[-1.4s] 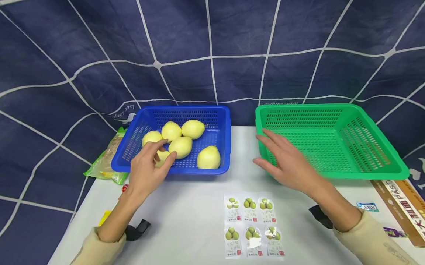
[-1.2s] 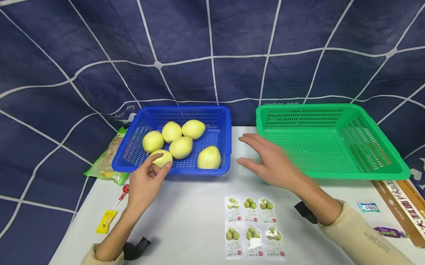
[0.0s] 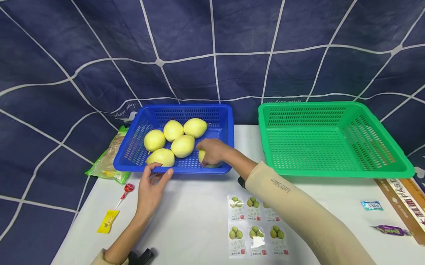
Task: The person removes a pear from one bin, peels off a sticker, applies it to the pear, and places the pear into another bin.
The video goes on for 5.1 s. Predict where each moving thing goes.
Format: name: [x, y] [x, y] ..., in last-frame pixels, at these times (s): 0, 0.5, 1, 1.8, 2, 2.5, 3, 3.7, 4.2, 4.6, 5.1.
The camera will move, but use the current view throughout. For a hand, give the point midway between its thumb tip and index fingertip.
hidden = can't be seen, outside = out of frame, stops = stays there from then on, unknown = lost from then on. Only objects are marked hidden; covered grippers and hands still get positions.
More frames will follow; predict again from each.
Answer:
yellow pear: [209, 158] [202, 157] [199, 150] [243, 183] [247, 186] [247, 182] [245, 179] [244, 181] [243, 182] [241, 181] [239, 181]
left hand: [162, 169] [162, 170] [162, 169] [162, 169] [162, 168] [161, 167] [209, 195] [237, 180] [234, 183] [232, 181] [231, 181]
right hand: [195, 158] [189, 156] [189, 146] [243, 180] [249, 186] [251, 180] [247, 178] [247, 179] [246, 199] [236, 207] [237, 211]

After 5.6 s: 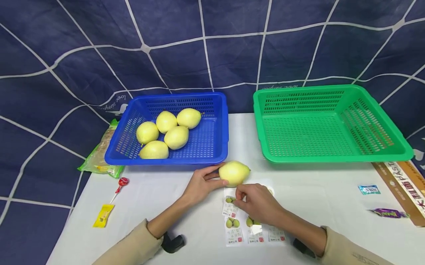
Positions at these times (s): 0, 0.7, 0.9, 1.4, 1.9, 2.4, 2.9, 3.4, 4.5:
white sticker with pear picture: [230, 205] [236, 183] [237, 181] [236, 176] [238, 177] [239, 177] [234, 174] stops
right hand: [234, 205] [237, 182] [237, 178] [230, 178] [230, 179] [233, 177] [236, 175] [232, 178] [235, 176]

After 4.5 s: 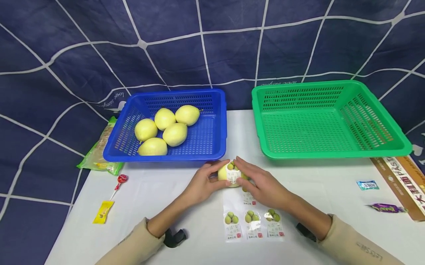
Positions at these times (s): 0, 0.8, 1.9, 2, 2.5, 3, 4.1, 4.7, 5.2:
yellow pear: [232, 174] [232, 173] [241, 181] [247, 185] [289, 124] [291, 111] hidden [278, 117] [278, 117]
white sticker with pear picture: [233, 172] [231, 171] [241, 180] [246, 184] [290, 119] [295, 105] hidden [279, 112] [279, 112]
left hand: [228, 174] [226, 174] [235, 183] [239, 185] [285, 119] [292, 104] [302, 106] [205, 116] [136, 154]
right hand: [234, 173] [259, 173] [351, 147] stops

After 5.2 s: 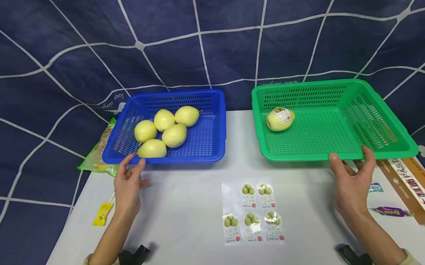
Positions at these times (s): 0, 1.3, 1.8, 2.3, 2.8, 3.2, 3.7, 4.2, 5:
yellow pear: [174, 135] [174, 135] [173, 136] [174, 137] [175, 138] [172, 125] [204, 139] [238, 179] [236, 174]
right hand: [352, 150] [170, 132] [159, 131] [167, 135] [166, 135] [163, 122] [200, 134] [235, 177] [232, 168]

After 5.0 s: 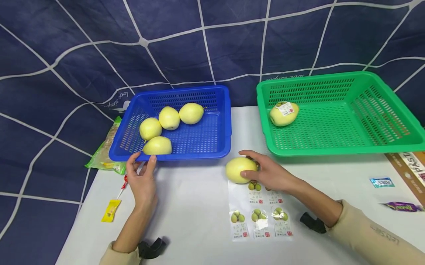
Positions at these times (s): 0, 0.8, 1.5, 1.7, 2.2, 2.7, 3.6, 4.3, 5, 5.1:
left hand: [142, 155] [221, 172] [234, 178] [235, 179] [231, 174] stops
right hand: [238, 165] [239, 169] [245, 175] [248, 175] [254, 188] [253, 187] [254, 196] [252, 202] [267, 190] [267, 190]

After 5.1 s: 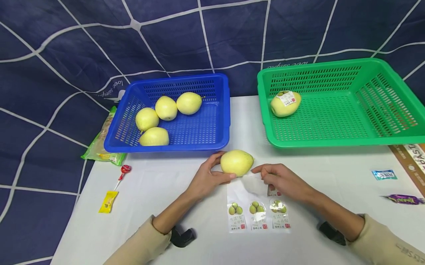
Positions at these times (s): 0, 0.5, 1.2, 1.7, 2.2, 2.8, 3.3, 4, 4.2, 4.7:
white sticker with pear picture: [253, 183] [259, 159] [242, 166] [241, 165] [241, 167] [242, 166] [242, 169] stops
left hand: [230, 165] [231, 167] [233, 168] [232, 164] [234, 162] [236, 168] [236, 171] stops
right hand: [267, 183] [275, 173] [239, 177] [236, 169] [238, 168] [239, 169] [242, 164] [242, 163] [240, 164] [239, 167]

